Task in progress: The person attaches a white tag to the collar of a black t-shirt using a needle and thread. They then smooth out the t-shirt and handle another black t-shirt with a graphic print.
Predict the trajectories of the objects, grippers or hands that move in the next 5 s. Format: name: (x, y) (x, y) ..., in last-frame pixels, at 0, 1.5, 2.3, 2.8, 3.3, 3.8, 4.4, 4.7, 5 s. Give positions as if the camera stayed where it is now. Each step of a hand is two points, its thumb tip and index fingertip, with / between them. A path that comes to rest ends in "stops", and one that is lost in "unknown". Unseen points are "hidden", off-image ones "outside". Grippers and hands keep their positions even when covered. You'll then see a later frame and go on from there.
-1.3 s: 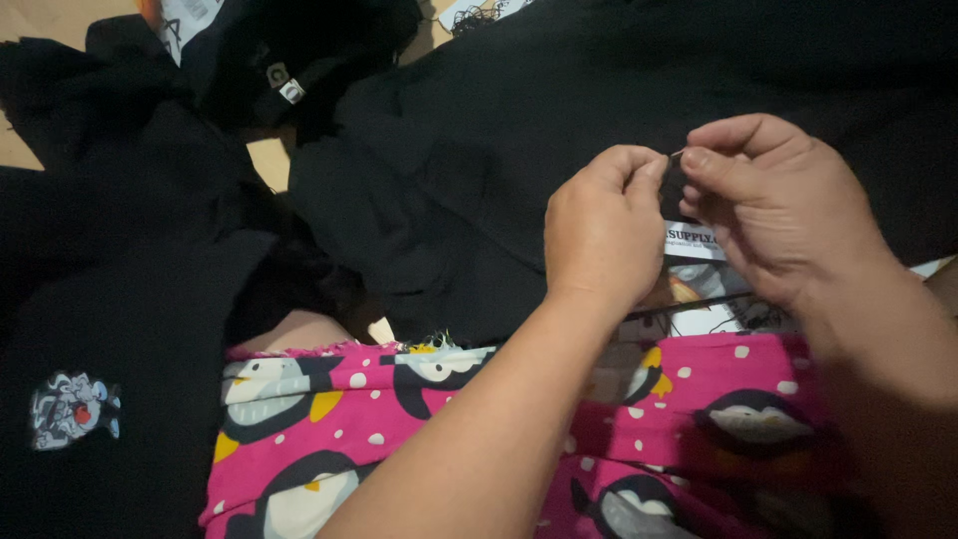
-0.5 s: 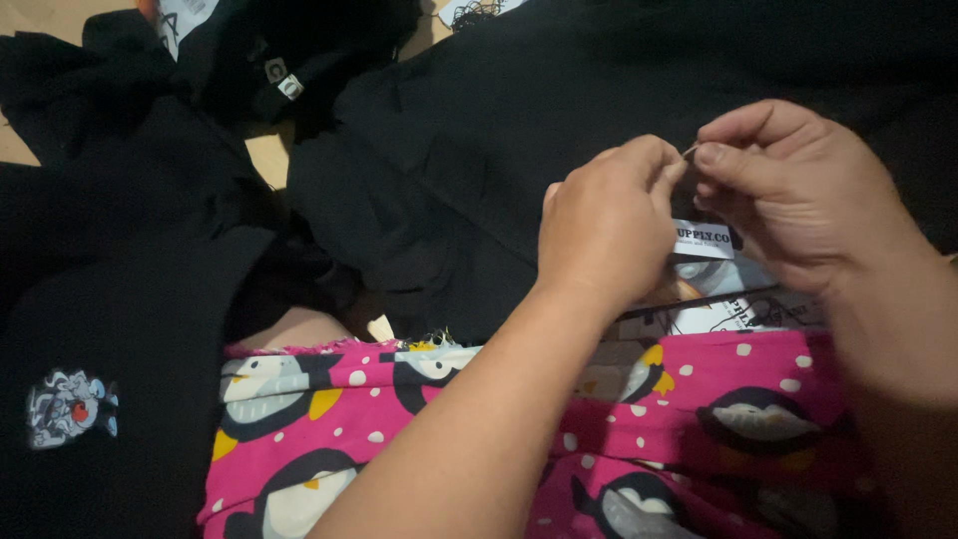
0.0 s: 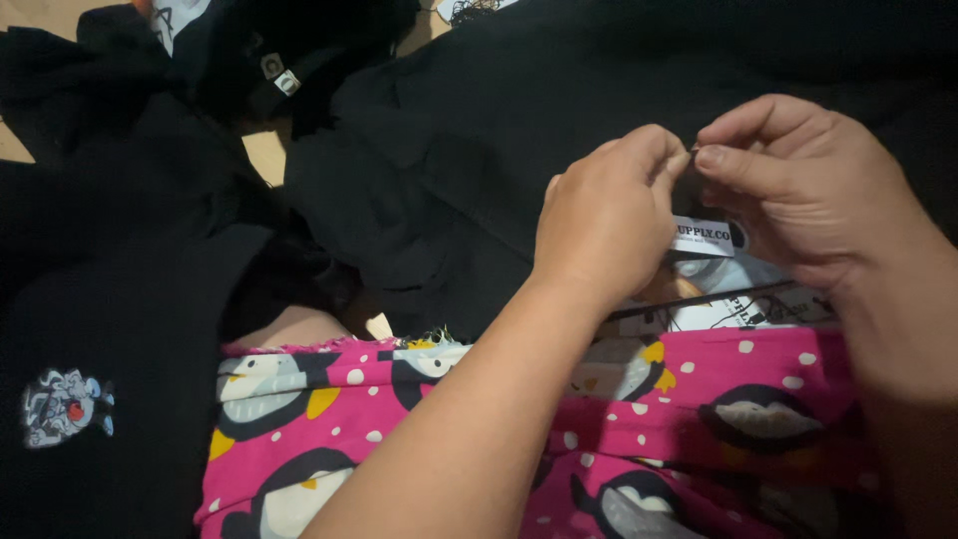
black t-shirt with cherub print: (626, 115) (599, 108) (603, 108) (597, 108) (593, 112) (586, 119) (616, 127) (633, 130) (630, 132)
white hang tag with black string: (700, 235) hidden hidden (644, 216) (641, 225) (645, 233) (650, 255) (656, 269) (639, 270)
left hand: (672, 166)/(682, 176) (640, 153)/(645, 155) (646, 144)/(655, 147) (656, 134)/(658, 130) (659, 161)/(646, 157) (658, 162)/(663, 150) (668, 185)/(676, 191) (677, 197)/(685, 210) (666, 212)/(665, 220)
right hand: (695, 159)/(708, 140) (658, 156)/(670, 126) (657, 149)/(662, 137) (666, 138)/(668, 126) (659, 164)/(660, 153) (675, 169)/(691, 146) (671, 206)/(671, 179) (685, 208)/(688, 193) (667, 224)/(660, 203)

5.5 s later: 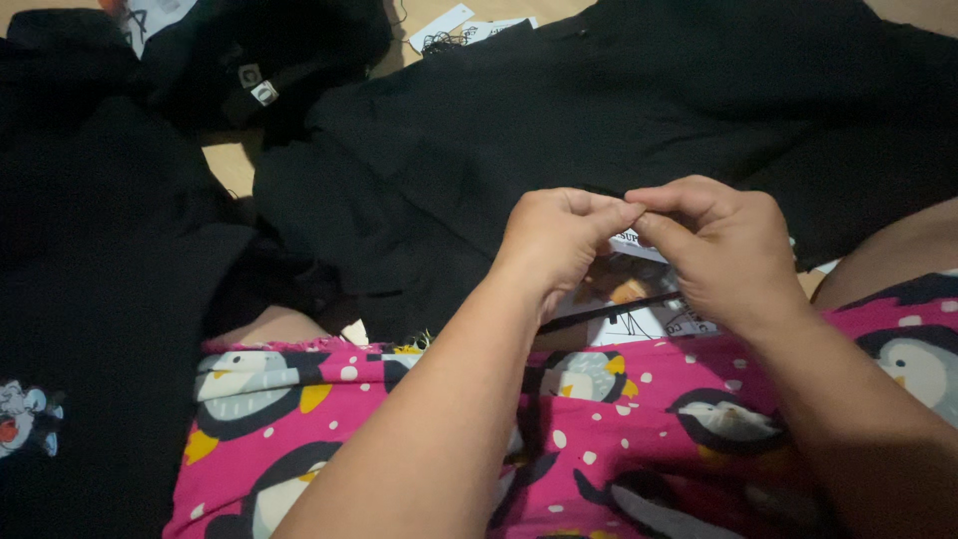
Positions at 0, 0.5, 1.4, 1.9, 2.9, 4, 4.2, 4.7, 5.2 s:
black t-shirt with cherub print: (602, 147) (584, 142) (614, 167) (621, 175) (613, 154) (627, 133) (622, 136) (616, 135) (569, 137)
white hang tag with black string: (635, 244) (627, 236) (594, 137) (594, 137) (594, 137) (582, 142) (580, 144) (584, 113) (553, 92)
left hand: (637, 206)/(635, 216) (610, 181)/(598, 177) (567, 240)/(521, 202) (492, 115)/(504, 129) (520, 328)/(563, 236) (489, 250)/(484, 241) (494, 203)/(499, 186) (460, 190)/(482, 190) (424, 127)/(420, 144)
right hand: (639, 217)/(629, 201) (608, 183)/(593, 178) (676, 167)/(662, 188) (684, 134)/(688, 127) (646, 161)/(673, 94) (643, 237)/(657, 235) (650, 251)/(642, 201) (674, 224)/(664, 151) (598, 199)/(608, 173)

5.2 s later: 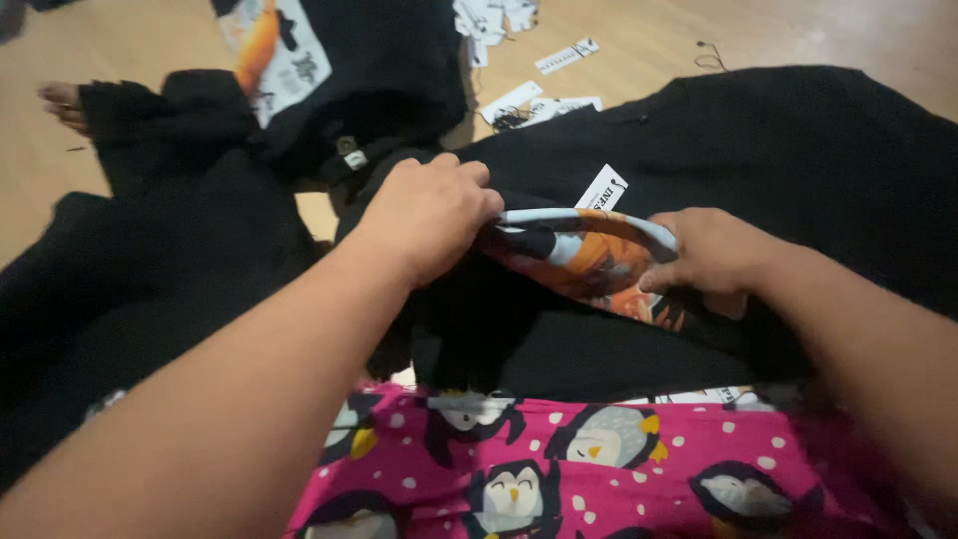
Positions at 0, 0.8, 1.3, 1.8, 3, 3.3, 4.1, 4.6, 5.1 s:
black t-shirt with cherub print: (614, 225) (79, 347) outside outside outside (13, 536) (92, 493) (77, 502) (12, 536)
white hang tag with black string: (602, 193) (2, 221) outside outside stops
left hand: (485, 210)/(479, 222) outside outside outside outside (12, 515)/outside (39, 496)/outside (33, 505)/outside outside
right hand: (637, 279)/(649, 254) (241, 251)/(215, 210) (38, 419)/outside (76, 439)/(100, 414) outside (33, 401)/outside (75, 288)/(75, 282) (54, 255)/(43, 245) (3, 369)/outside

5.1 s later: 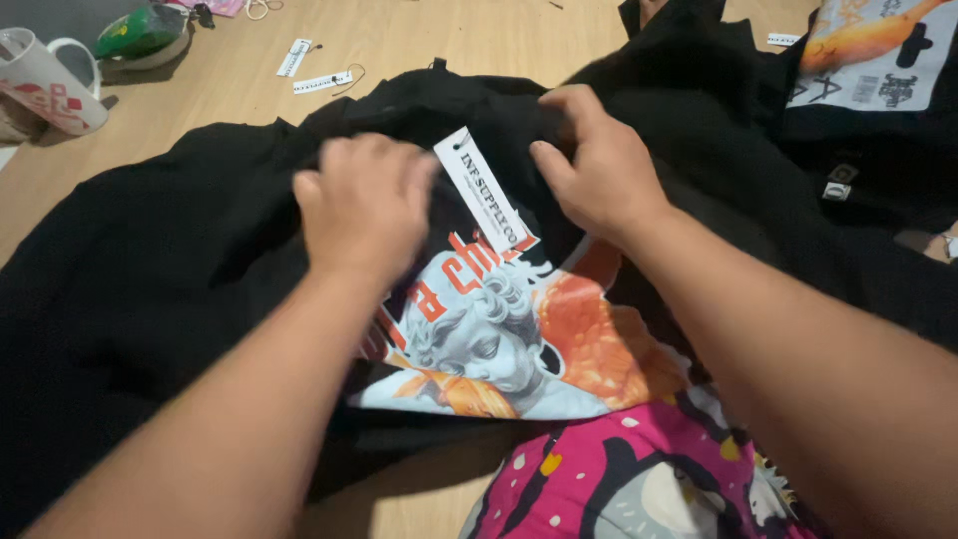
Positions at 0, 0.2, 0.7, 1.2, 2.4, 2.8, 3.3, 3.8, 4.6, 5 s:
black t-shirt with cherub print: (457, 262) (456, 265) (453, 262) (470, 272) (447, 262) (452, 254) (459, 248) (476, 263) (459, 258) (487, 262)
white hang tag with black string: (485, 192) (485, 192) (477, 196) (508, 252) stops
left hand: (427, 161)/(425, 165) (385, 153)/(368, 110) (371, 128)/(344, 90) (458, 291)/(449, 208) (197, 244)/(193, 266) (193, 242)/(156, 208) (176, 217)/(163, 183) (430, 245)/(391, 170) (397, 118)/(395, 103) (500, 273)/(465, 201)
right hand: (537, 148)/(544, 106) (554, 133)/(536, 132) (613, 92)/(604, 70) (510, 256)/(516, 193) (552, 263)/(571, 191) (551, 260)/(570, 190) (552, 266)/(573, 195) (559, 258)/(551, 192) (500, 298)/(507, 201) (509, 310)/(521, 213)

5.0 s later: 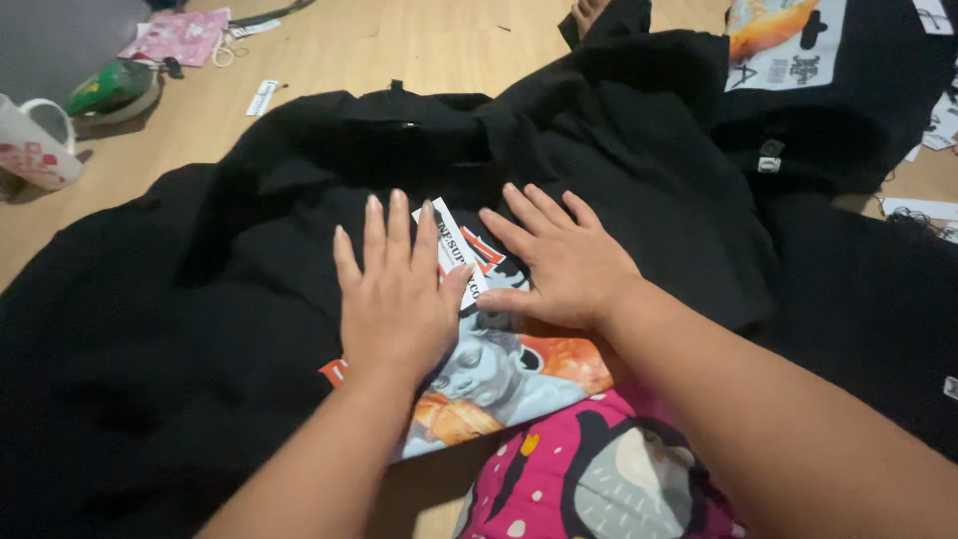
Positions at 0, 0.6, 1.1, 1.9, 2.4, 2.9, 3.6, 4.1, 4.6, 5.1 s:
white hang tag with black string: (454, 255) (454, 255) (414, 221) (454, 235) (454, 235) hidden hidden hidden hidden hidden
left hand: (467, 269)/(427, 205) (458, 255)/(424, 205) (351, 181)/(354, 170) (501, 249)/(422, 164) (768, 357)/(747, 291) outside/(913, 389) (934, 534)/outside outside outside outside
right hand: (479, 302)/(482, 212) (585, 224)/(640, 154) (545, 271)/(540, 232) (542, 273)/(571, 211) (729, 303)/(736, 249) (950, 436)/outside outside outside outside outside

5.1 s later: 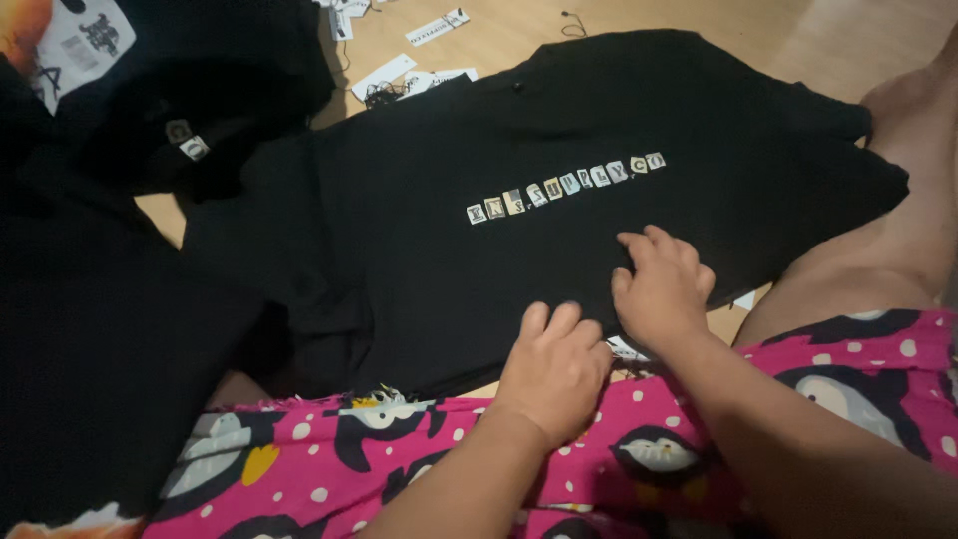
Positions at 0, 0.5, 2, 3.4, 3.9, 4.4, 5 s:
white hang tag with black string: hidden (544, 354) (553, 321) (503, 298) (479, 275) (474, 284) (467, 313)
left hand: (605, 360)/(593, 366) (512, 264)/(522, 275) (538, 317)/(541, 315) (489, 296)/(490, 289) (480, 274)/(471, 282) (453, 293)/(458, 273) (470, 277)/(463, 265)
right hand: (623, 268)/(623, 239) (524, 304)/(522, 274) (545, 242)/(547, 235) (507, 290)/(508, 263) (507, 274)/(503, 270) (495, 286)/(494, 268) (492, 271)/(483, 247)

